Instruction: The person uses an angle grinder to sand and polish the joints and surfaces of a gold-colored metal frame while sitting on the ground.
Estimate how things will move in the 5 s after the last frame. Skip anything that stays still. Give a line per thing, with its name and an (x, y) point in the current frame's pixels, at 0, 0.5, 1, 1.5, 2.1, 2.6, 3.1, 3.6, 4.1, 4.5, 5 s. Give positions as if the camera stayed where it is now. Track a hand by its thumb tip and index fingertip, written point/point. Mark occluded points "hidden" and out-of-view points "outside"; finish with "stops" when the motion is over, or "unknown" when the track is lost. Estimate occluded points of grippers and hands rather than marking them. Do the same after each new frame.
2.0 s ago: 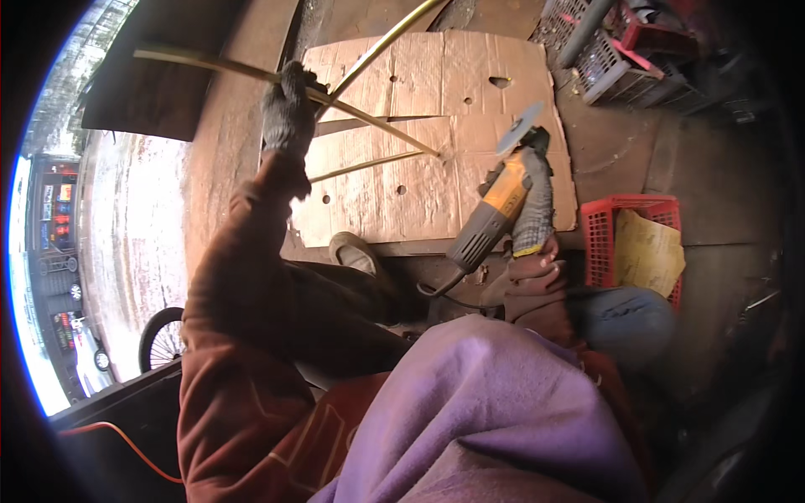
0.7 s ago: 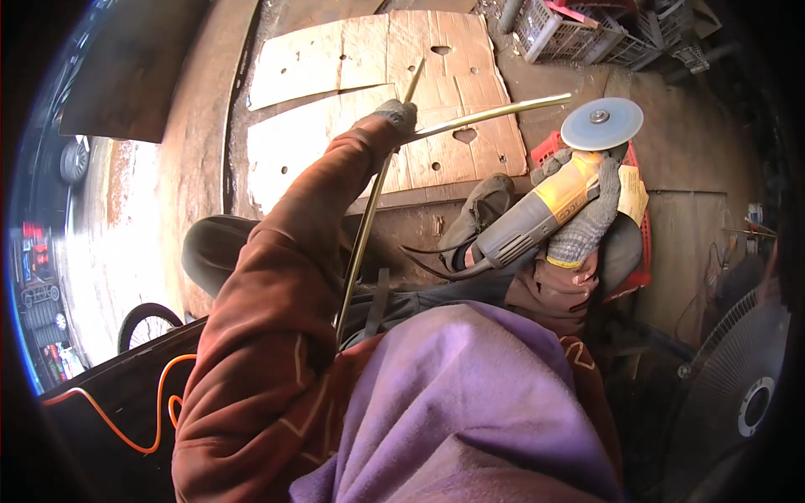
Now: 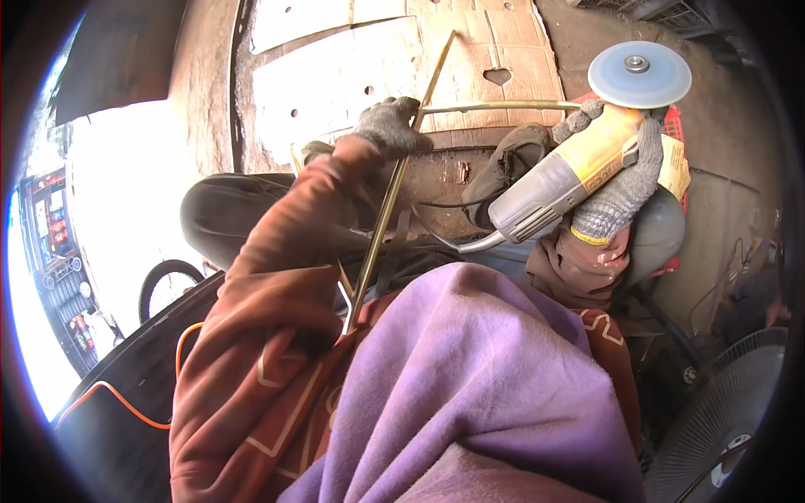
gold-colored metal tube frame: (420, 111) (420, 97) outside (388, 21) (394, 15) (388, 18) (399, 10) (400, 11) (403, 15) (410, 20) (411, 26)
yellow and gray angle grinder: (581, 163) (575, 166) (474, 162) (341, 148) (360, 118) (354, 122) (360, 123) (385, 121) (381, 134) (387, 131) (390, 143)
left hand: (428, 131)/(414, 104) (350, 252)/(357, 225) outside (153, 14)/(188, 22) (165, 3)/(199, 15) (161, 12)/(181, 27) outside outside/(177, 4) (167, 5)/(183, 3) (166, 16)/(180, 9) (180, 24)/(177, 5)
right hand: (639, 129)/(610, 112) (622, 133)/(602, 123) (472, 110)/(461, 107) (328, 90)/(327, 82) (362, 73)/(346, 68) (326, 86)/(339, 85) (341, 88)/(361, 68) (368, 83)/(377, 79) (370, 94)/(383, 91) (385, 89)/(396, 86) (386, 107)/(399, 94)

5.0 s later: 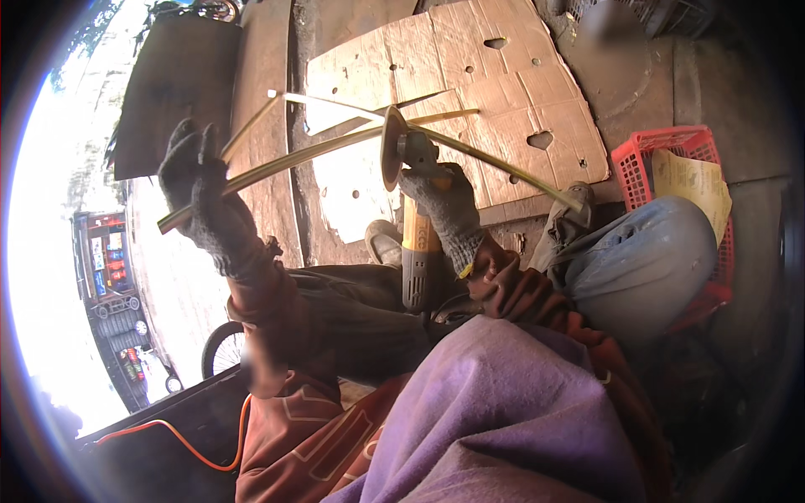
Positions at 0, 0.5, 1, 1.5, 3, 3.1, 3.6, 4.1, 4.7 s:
gold-colored metal tube frame: (410, 126) (415, 133) (405, 126) (400, 127) (418, 125) (408, 131) (406, 128) (413, 130) (292, 165)
yellow and gray angle grinder: (418, 216) (413, 223) (414, 217) (412, 218) (414, 220) (397, 229) (391, 233) (413, 221) (470, 209)
left hand: (204, 159)/(194, 139) (214, 184)/(217, 161) (219, 168)/(225, 151) (222, 174)/(218, 148) (201, 172)/(212, 131) (202, 169)/(211, 131) (200, 172)/(220, 141) (203, 181)/(224, 143) (193, 109)/(231, 67)
right hand: (408, 185)/(419, 166) (404, 195)/(398, 181) (398, 192)/(400, 174) (383, 204)/(386, 184) (396, 194)/(397, 184) (382, 195)/(388, 185) (402, 185)/(386, 173) (409, 179)/(415, 179) (463, 224)/(474, 174)

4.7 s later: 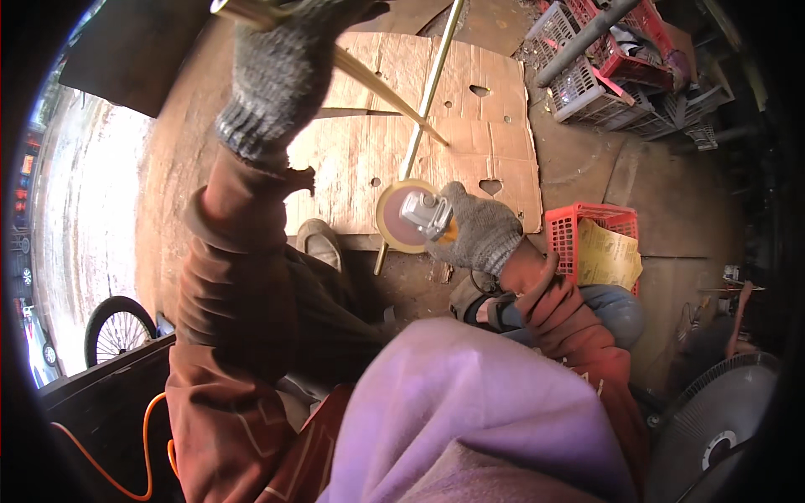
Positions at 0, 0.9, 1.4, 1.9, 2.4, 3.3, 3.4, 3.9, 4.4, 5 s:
gold-colored metal tube frame: (420, 121) (419, 113) (429, 106) (432, 106) (451, 127) (434, 127) (440, 132) (438, 128) (439, 122) (415, 114)
yellow and gray angle grinder: (445, 231) (456, 179) (451, 193) (455, 175) (506, 166) (491, 182) (499, 185) (512, 176) (499, 181) (374, 222)
left hand: outside (277, 1)/outside (287, 3)/outside outside (531, 3)/(504, 3) (608, 39)/(561, 19) (608, 40)/(562, 17) (575, 34)/(548, 14) (497, 12)/outside (252, 45)/(271, 48)
right hand: (437, 244)/(457, 202) (430, 187)/(457, 153) (425, 192)/(446, 168) (431, 181)/(451, 160) (495, 185)/(519, 139) (500, 189)/(500, 150) (507, 193)/(507, 153) (514, 193)/(522, 150) (489, 209)/(507, 156) (349, 196)/(372, 176)

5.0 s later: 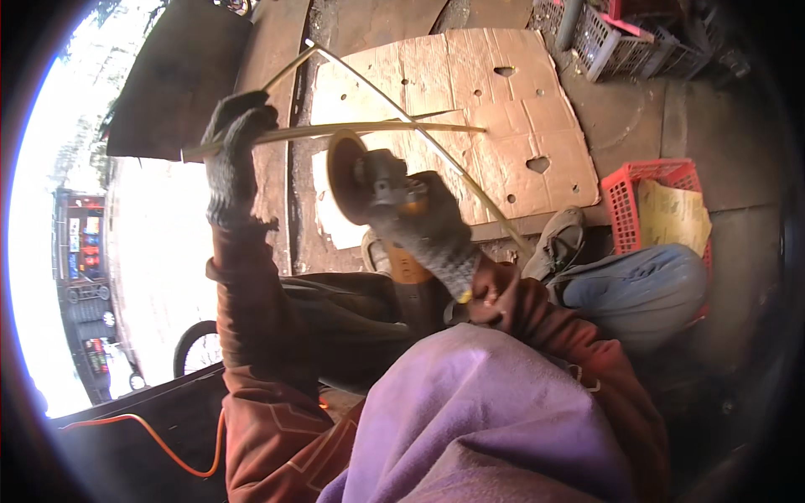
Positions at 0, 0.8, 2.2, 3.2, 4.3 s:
gold-colored metal tube frame: (413, 124) (419, 142) (419, 139) (432, 137) (437, 133)
yellow and gray angle grinder: (402, 233) (404, 230) (403, 255) (431, 231) (440, 219)
left hand: (249, 115)/(268, 110) (250, 168)/(255, 146) (215, 158)/(237, 124) (225, 142)/(252, 140) (224, 135)/(243, 136)
right hand: (370, 214)/(396, 190) (394, 192)/(400, 193) (364, 223)/(389, 200) (407, 202)/(424, 184) (419, 191)/(439, 178)

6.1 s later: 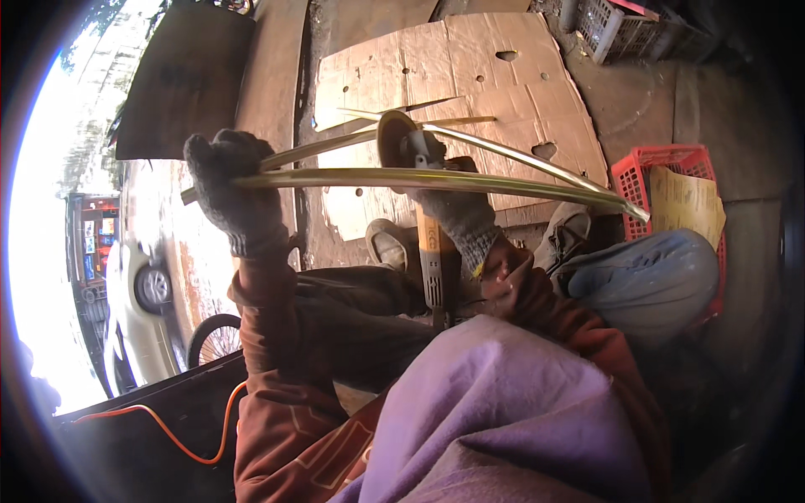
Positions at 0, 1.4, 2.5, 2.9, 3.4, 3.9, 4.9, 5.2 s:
gold-colored metal tube frame: (421, 127) (416, 87) (381, 127) (366, 123) (365, 119) outside (362, 92) (360, 100)
yellow and gray angle grinder: (429, 220) (618, 259) (439, 248) (475, 180) (470, 169) (499, 183) (418, 159) (420, 165)
left hand: (203, 146)/(230, 163) outside outside outside outside outside (203, 30)/(217, 23) (202, 39)/(214, 30)
right hand: (392, 197)/(392, 171) (632, 251)/(641, 222) (416, 275)/(442, 215) (438, 195)/(473, 151) (444, 190)/(472, 142) (465, 197)/(492, 144) (388, 161)/(412, 139) (392, 173)/(415, 144)

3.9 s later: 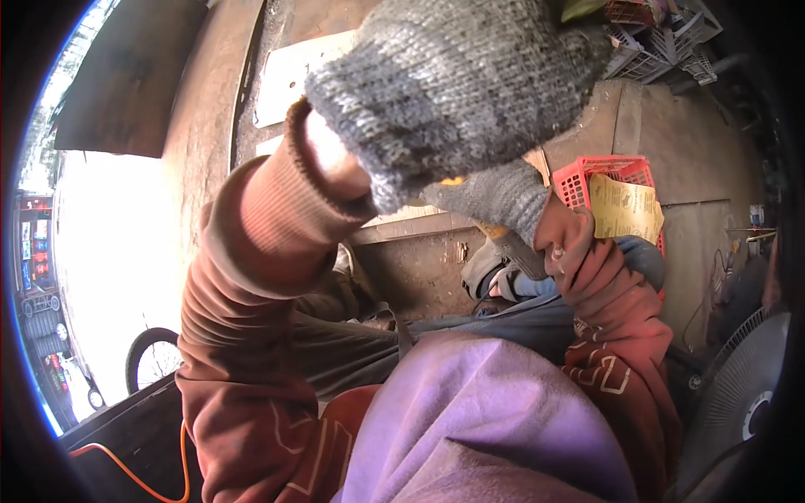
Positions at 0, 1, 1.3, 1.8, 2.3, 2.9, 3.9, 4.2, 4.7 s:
gold-colored metal tube frame: (581, 10) (334, 83) (327, 92) (332, 92) (326, 91) (342, 83) (352, 92) stops
yellow and gray angle grinder: (459, 186) (373, 159) (376, 166) (376, 181) (349, 201) (395, 178) (407, 154) (427, 147) (436, 155)
left hand: (594, 34)/(570, 18) outside outside (189, 2)/outside (177, 12)/(196, 0) outside outside outside outside
right hand: (426, 199)/(452, 148) (344, 160)/(367, 139) (349, 172)/(370, 144) (357, 158)/(366, 152) (348, 168)/(343, 167) (366, 186)/(389, 147) (382, 172)/(407, 129) (397, 165)/(419, 125) (406, 165)/(430, 134)

